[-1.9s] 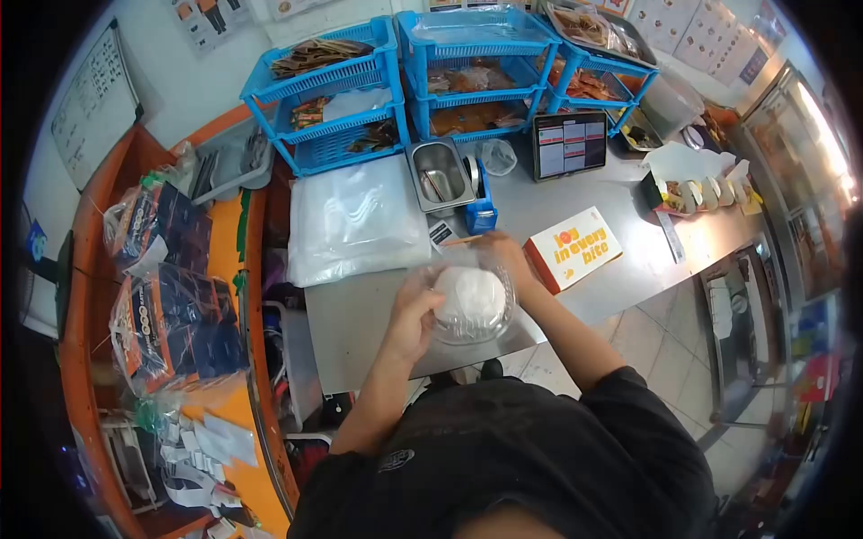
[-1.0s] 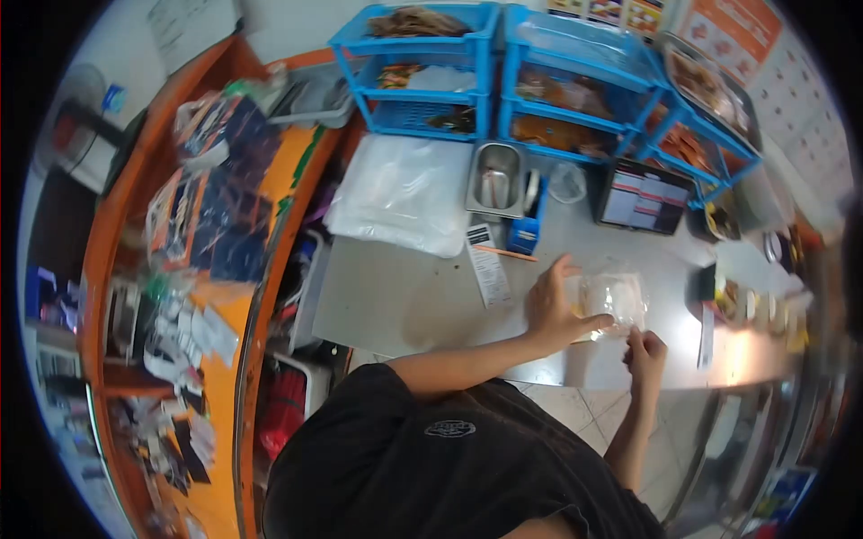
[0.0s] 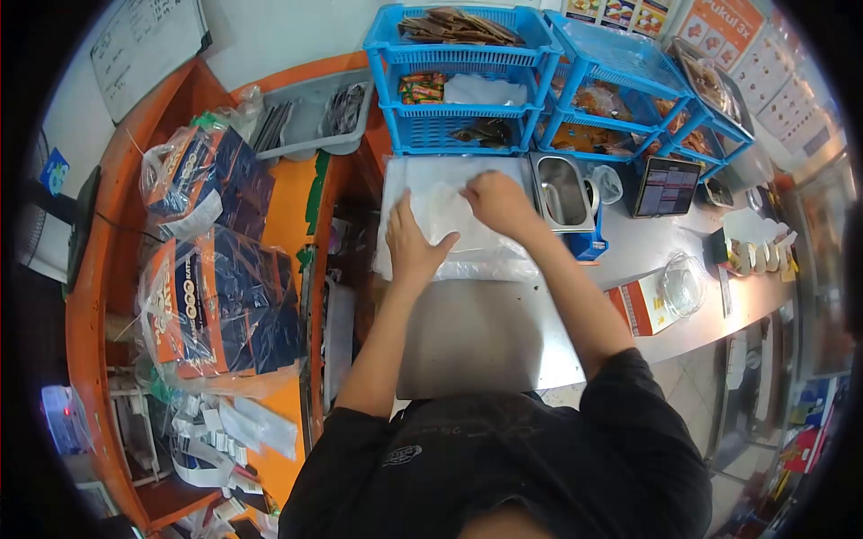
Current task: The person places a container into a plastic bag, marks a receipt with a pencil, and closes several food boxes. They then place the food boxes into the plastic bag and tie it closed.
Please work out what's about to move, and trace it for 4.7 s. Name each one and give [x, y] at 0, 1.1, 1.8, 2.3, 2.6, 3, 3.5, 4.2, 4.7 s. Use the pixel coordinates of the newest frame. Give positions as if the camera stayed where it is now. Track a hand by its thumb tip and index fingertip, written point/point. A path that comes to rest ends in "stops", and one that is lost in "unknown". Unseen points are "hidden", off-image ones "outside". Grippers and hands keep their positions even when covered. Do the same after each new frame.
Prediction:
clear plastic carrier bag: [456, 216] [512, 313] [507, 355] [513, 380] [524, 340] [497, 336] [486, 333] [480, 326] [477, 320]
left hand: [451, 219]/[434, 205] [458, 303]/[438, 301] [315, 393]/[320, 413] [336, 399]/[355, 377] [482, 363]/[469, 329] [423, 323]/[422, 322] [478, 347]/[476, 336] [455, 356]/[456, 307] [449, 342]/[460, 295]
right hand: [461, 194]/[475, 196] [555, 318]/[545, 324] [591, 311]/[595, 308] [587, 326]/[571, 362] [552, 260]/[520, 311] [549, 334]/[569, 290] [504, 341]/[506, 314] [510, 333]/[513, 300] [502, 323]/[484, 289]

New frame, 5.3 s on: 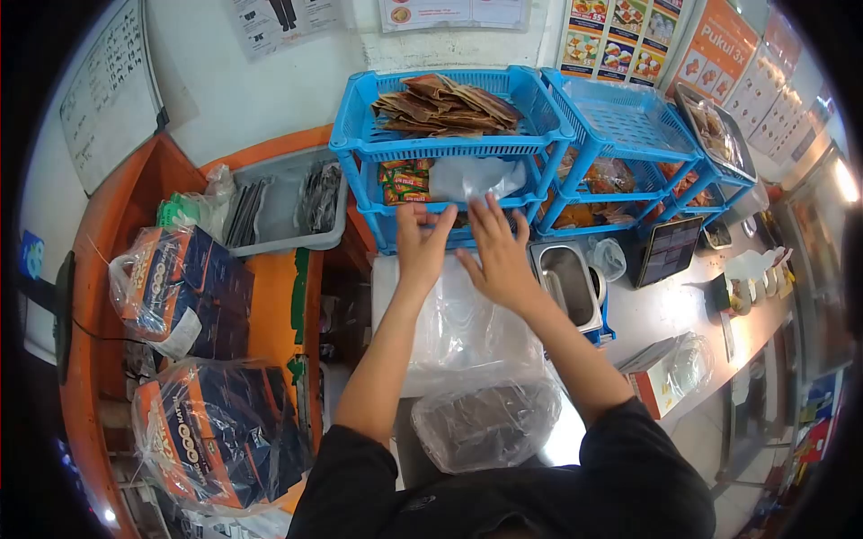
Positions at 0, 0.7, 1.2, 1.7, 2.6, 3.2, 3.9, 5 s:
clear plastic rice container: [689, 364] [689, 364] [689, 364] [677, 401] [515, 424] [548, 446] [565, 505] hidden
white and orange printed food boxes: [659, 379] [659, 379] [659, 379] [647, 413] [508, 433] [567, 461] [589, 524] [592, 489]
clear plastic carrier bag: [485, 424] [485, 424] [485, 424] [485, 424] [497, 427] [548, 463] [574, 527] [586, 481]
thin disposable plastic glove: [475, 177] [446, 226] [544, 423] [544, 423] hidden hidden hidden hidden
left hand: [450, 210]/[426, 210] [463, 282]/[445, 262] [631, 419]/[612, 387] [660, 418]/[615, 386] [433, 410]/[431, 400] [419, 485]/[407, 480] outside/[459, 532] [557, 500]/[581, 467]
right hand: [462, 247]/[478, 212] [571, 357]/[567, 342] [731, 336]/[710, 337] [715, 385]/[675, 369] [566, 379]/[566, 377] [632, 404]/[635, 400] [664, 444]/[667, 439] outside

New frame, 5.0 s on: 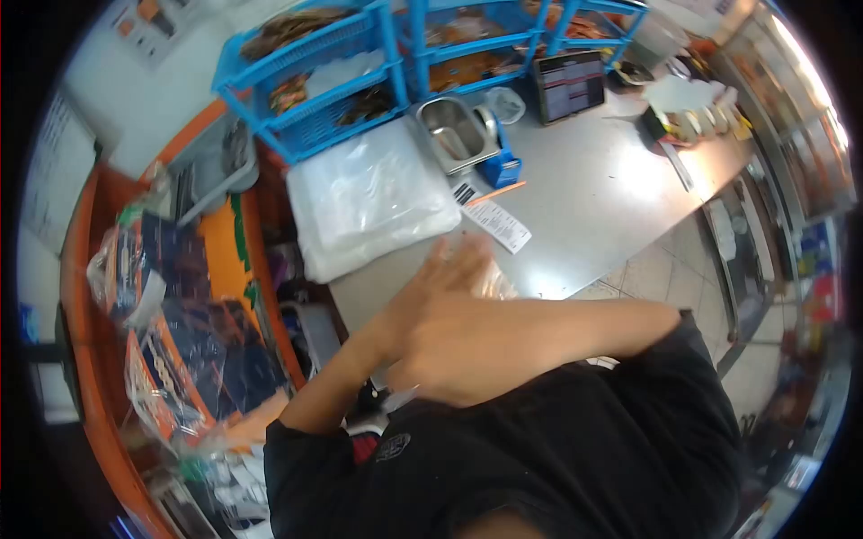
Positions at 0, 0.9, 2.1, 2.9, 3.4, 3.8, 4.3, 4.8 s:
clear plastic rice container: hidden [463, 145] [465, 266] [461, 274] [451, 271] [453, 274] [452, 275] hidden
white and orange printed food boxes: [494, 282] [552, 184] [486, 248] [473, 254] [468, 254] [469, 256] [465, 258] [487, 280]
clear plastic carrier bag: [491, 280] [482, 163] [475, 264] [464, 278] [456, 277] [458, 280] [457, 280] [470, 303]
thin cable tie: hidden hidden hidden hidden hidden hidden [461, 143] [448, 269]
left hand: [479, 320]/[487, 270] outside/[398, 51] [476, 269]/[447, 288] [455, 299]/[456, 286] [461, 292]/[451, 288] [458, 298]/[450, 290] [444, 302]/[443, 288] [449, 292]/[444, 276]
right hand: [430, 377]/[413, 365] [517, 230]/[555, 137] [552, 123]/[562, 101] [496, 117]/[493, 116] [437, 135]/[438, 136] [438, 136]/[439, 137] [450, 129]/[457, 127] [452, 265]/[449, 262]

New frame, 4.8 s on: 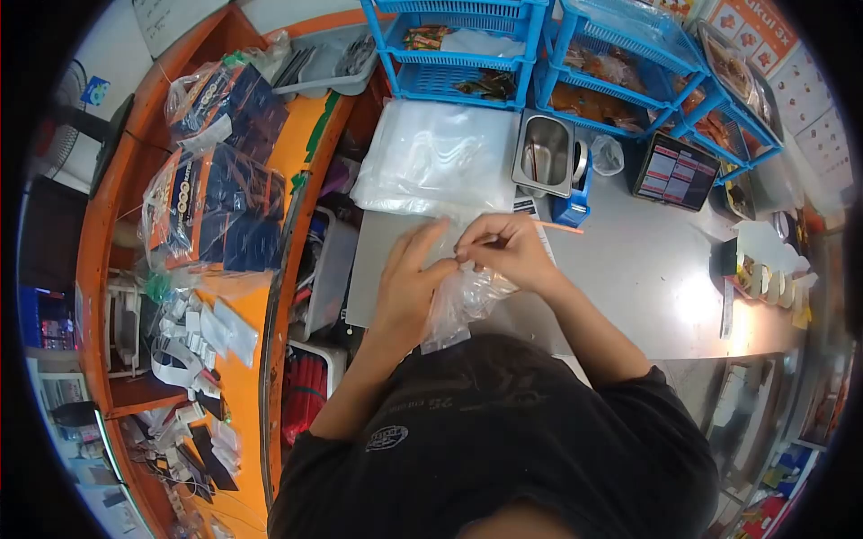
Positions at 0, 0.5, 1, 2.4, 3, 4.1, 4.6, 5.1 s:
clear plastic rice container: hidden hidden hidden [437, 269] [402, 270] [402, 270] [425, 273] hidden
white and orange printed food boxes: [488, 287] [479, 267] [469, 248] [462, 268] [425, 261] [425, 261] [436, 270] [407, 252]
clear plastic carrier bag: [461, 296] [464, 292] [439, 261] [439, 273] [408, 268] [408, 268] [414, 272] [397, 252]
printed paper receipt: [531, 222] [531, 222] [531, 222] [530, 230] [510, 294] [524, 270] [517, 304] [452, 310]
thin cable tie: [460, 255] [462, 282] [465, 309] hidden hidden hidden hidden hidden
left hand: [446, 273]/[450, 257] [449, 284]/[453, 275] [453, 275]/[449, 262] [410, 260]/[407, 254] [520, 250]/[519, 241] [550, 271]/[550, 255] [391, 273]/[399, 239] [404, 274]/[400, 263]
right hand: [465, 253]/[464, 249] [477, 268]/[466, 260] [466, 303]/[461, 293] [526, 258]/[527, 257] [561, 279]/[566, 266] [546, 249]/[545, 231] [511, 275]/[510, 278] [431, 278]/[435, 279]

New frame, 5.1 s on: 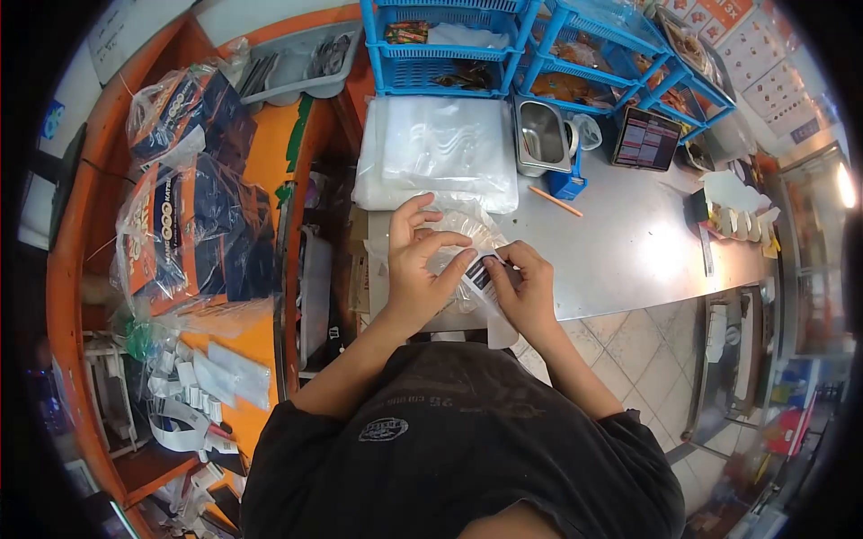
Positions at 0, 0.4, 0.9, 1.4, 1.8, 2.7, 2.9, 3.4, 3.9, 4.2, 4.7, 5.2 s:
white and orange printed food boxes: [472, 236] [471, 229] [470, 234] [300, 137] [279, 130] stops
clear plastic carrier bag: [461, 237] [457, 227] [452, 244] [285, 133] [260, 124] stops
printed paper receipt: [491, 294] [487, 282] [482, 279] [272, 111] hidden hidden hidden hidden hidden hidden hidden hidden
orange pencil: [556, 201] [556, 201] [556, 201] [556, 201] [556, 201] [556, 201] [555, 200] [698, 195] hidden hidden hidden [733, 231]
printed paper receipt: [707, 251] [707, 251] [707, 251] [707, 251] [707, 251] [670, 268] [655, 254] [643, 249] stops
left hand: [471, 259]/[467, 247] [474, 253]/[473, 249] [430, 264]/[433, 246] [239, 104]/[233, 106] [428, 133]/[431, 131] [658, 278]/[661, 266] [656, 291]/[657, 277] [655, 241]/[654, 231] unknown
right hand: [491, 259]/[494, 260] [490, 269]/[495, 265] [508, 254]/[486, 255] [519, 263]/[506, 263] [572, 283]/[553, 290] [663, 221]/[658, 213] [597, 216]/[590, 204] [705, 210]/[704, 205] unknown

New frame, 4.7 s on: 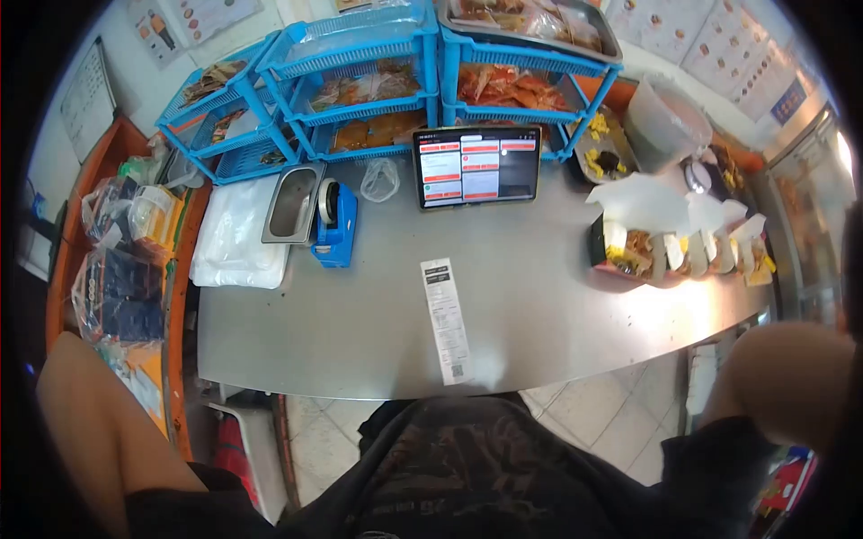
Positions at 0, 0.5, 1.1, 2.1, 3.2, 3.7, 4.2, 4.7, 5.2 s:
orange pencil: hidden [611, 280] [498, 306] [593, 259] [470, 346] [473, 346] [472, 351] [655, 263] hidden
printed paper receipt: [445, 321] [445, 321] [449, 300] [451, 298] [435, 312] [435, 311] [435, 311] [440, 313] [441, 325]
paper meal box with rice, chicken and sauce packet: [624, 248] [624, 248] [624, 248] [616, 241] [490, 266] stops
paper meal box with rice, chicken and egg: [677, 253] [677, 253] [677, 253] [677, 253] [677, 253] [677, 253] [677, 253] [663, 249] [603, 263]

